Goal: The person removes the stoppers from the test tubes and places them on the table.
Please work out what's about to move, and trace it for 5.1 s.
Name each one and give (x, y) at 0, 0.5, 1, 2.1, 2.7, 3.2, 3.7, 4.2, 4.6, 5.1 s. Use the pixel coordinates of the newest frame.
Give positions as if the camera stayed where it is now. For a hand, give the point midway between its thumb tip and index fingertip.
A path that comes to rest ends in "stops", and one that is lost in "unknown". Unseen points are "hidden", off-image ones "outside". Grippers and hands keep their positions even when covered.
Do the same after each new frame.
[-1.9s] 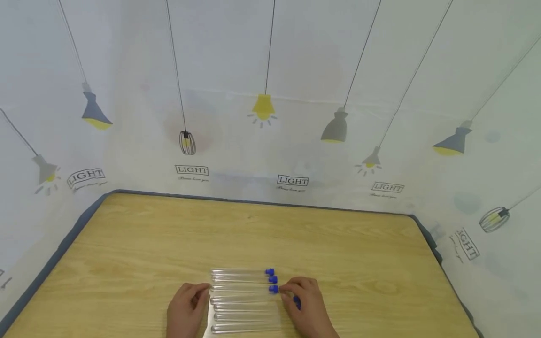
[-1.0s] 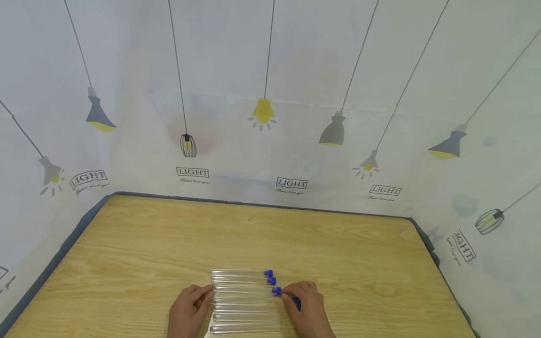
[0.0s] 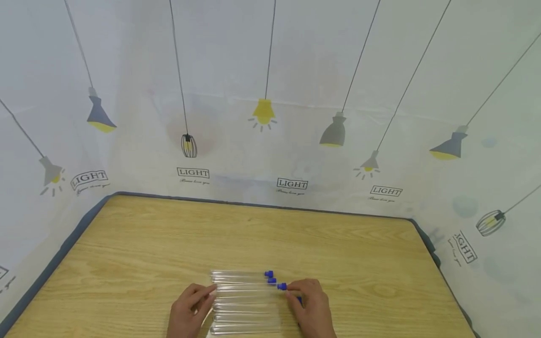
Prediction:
clear test tube: (249, 286) (252, 291) (254, 293) (248, 299) (249, 298) (247, 299) (246, 304) stops
blue stopper: (282, 286) (287, 288) (290, 288) (283, 297) (283, 297) (281, 299) (280, 308) (284, 302) (285, 302) (283, 308)
left hand: (219, 285) (220, 288) (221, 292) stops
right hand: (286, 284) (289, 285) (291, 279) (280, 290) (282, 290) (281, 293) (279, 301) (283, 297) (283, 296) (281, 300)

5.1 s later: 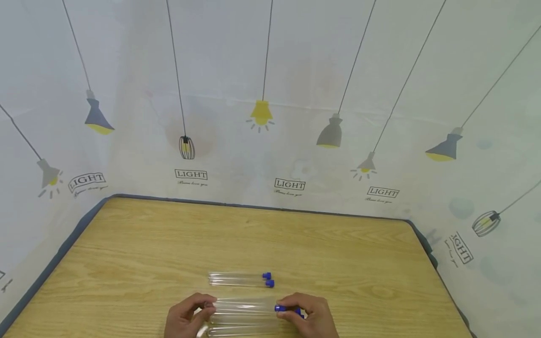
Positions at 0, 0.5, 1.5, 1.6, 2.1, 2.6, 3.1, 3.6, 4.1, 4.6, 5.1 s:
clear test tube: (245, 306) (245, 306) (247, 305) (247, 305) (247, 306) (217, 296) (231, 287) (233, 288) (235, 290) stops
blue stopper: (280, 309) (279, 308) (281, 304) (282, 305) (282, 306) (324, 290) (305, 288) (297, 288) (293, 291) (293, 293) (294, 295)
left hand: (218, 298) (219, 299) (220, 300) (220, 300) (220, 301) (193, 291) (204, 287) (207, 286) (209, 286) stops
right hand: (278, 301) (278, 302) (280, 299) (280, 299) (281, 299) (319, 283) (304, 282) (297, 279) (293, 282) stops

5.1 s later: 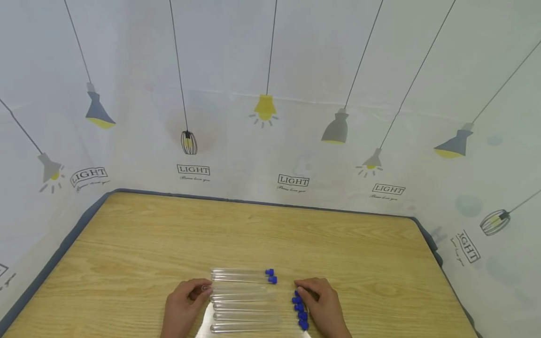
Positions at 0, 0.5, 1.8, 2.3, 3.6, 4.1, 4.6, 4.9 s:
right hand: (295, 279) (301, 278) (300, 276) (300, 275) (284, 271) (281, 274) stops

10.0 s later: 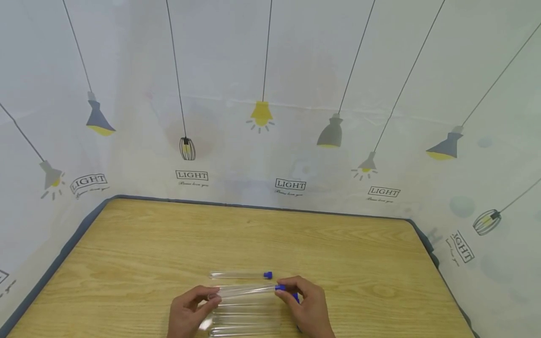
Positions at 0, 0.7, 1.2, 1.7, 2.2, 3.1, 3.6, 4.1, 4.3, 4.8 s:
clear test tube: (247, 291) (244, 293) (243, 296) (246, 293) (247, 291) (246, 289) (246, 294) (203, 278) (213, 280) (223, 284)
blue stopper: (281, 287) (279, 293) (277, 298) (280, 291) (280, 289) (279, 286) (279, 294) (316, 281) (318, 278) (303, 279)
left hand: (222, 289) (219, 287) (218, 286) (220, 288) (221, 289) (220, 288) (218, 287) (183, 276) (185, 277) (196, 279)
right hand: (278, 282) (276, 288) (274, 292) (277, 286) (278, 284) (277, 280) (277, 288) (308, 277) (316, 273) (301, 272)

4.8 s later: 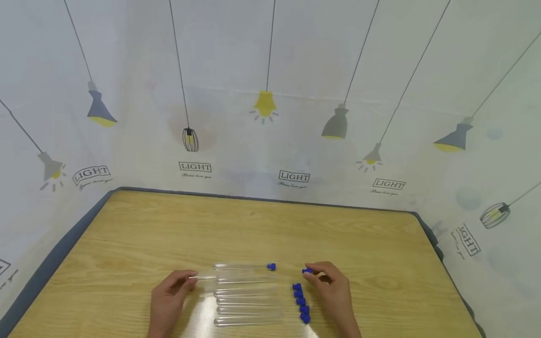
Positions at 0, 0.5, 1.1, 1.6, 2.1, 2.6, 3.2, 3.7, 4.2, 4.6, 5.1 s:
clear test tube: (227, 276) (231, 272) (239, 273) (244, 274) stops
blue stopper: (307, 271) (301, 274) (297, 276) (295, 277) (295, 280) (295, 280) (295, 280) (295, 280) (295, 280) hidden hidden
left hand: (200, 271) (204, 270) (212, 271) (217, 271) (220, 271) (222, 270) (222, 270) (216, 265) stops
right hand: (305, 265) (298, 266) (295, 269) (295, 268) (295, 269) (296, 268) (296, 267) (295, 263) (289, 263) (284, 262) (281, 264)

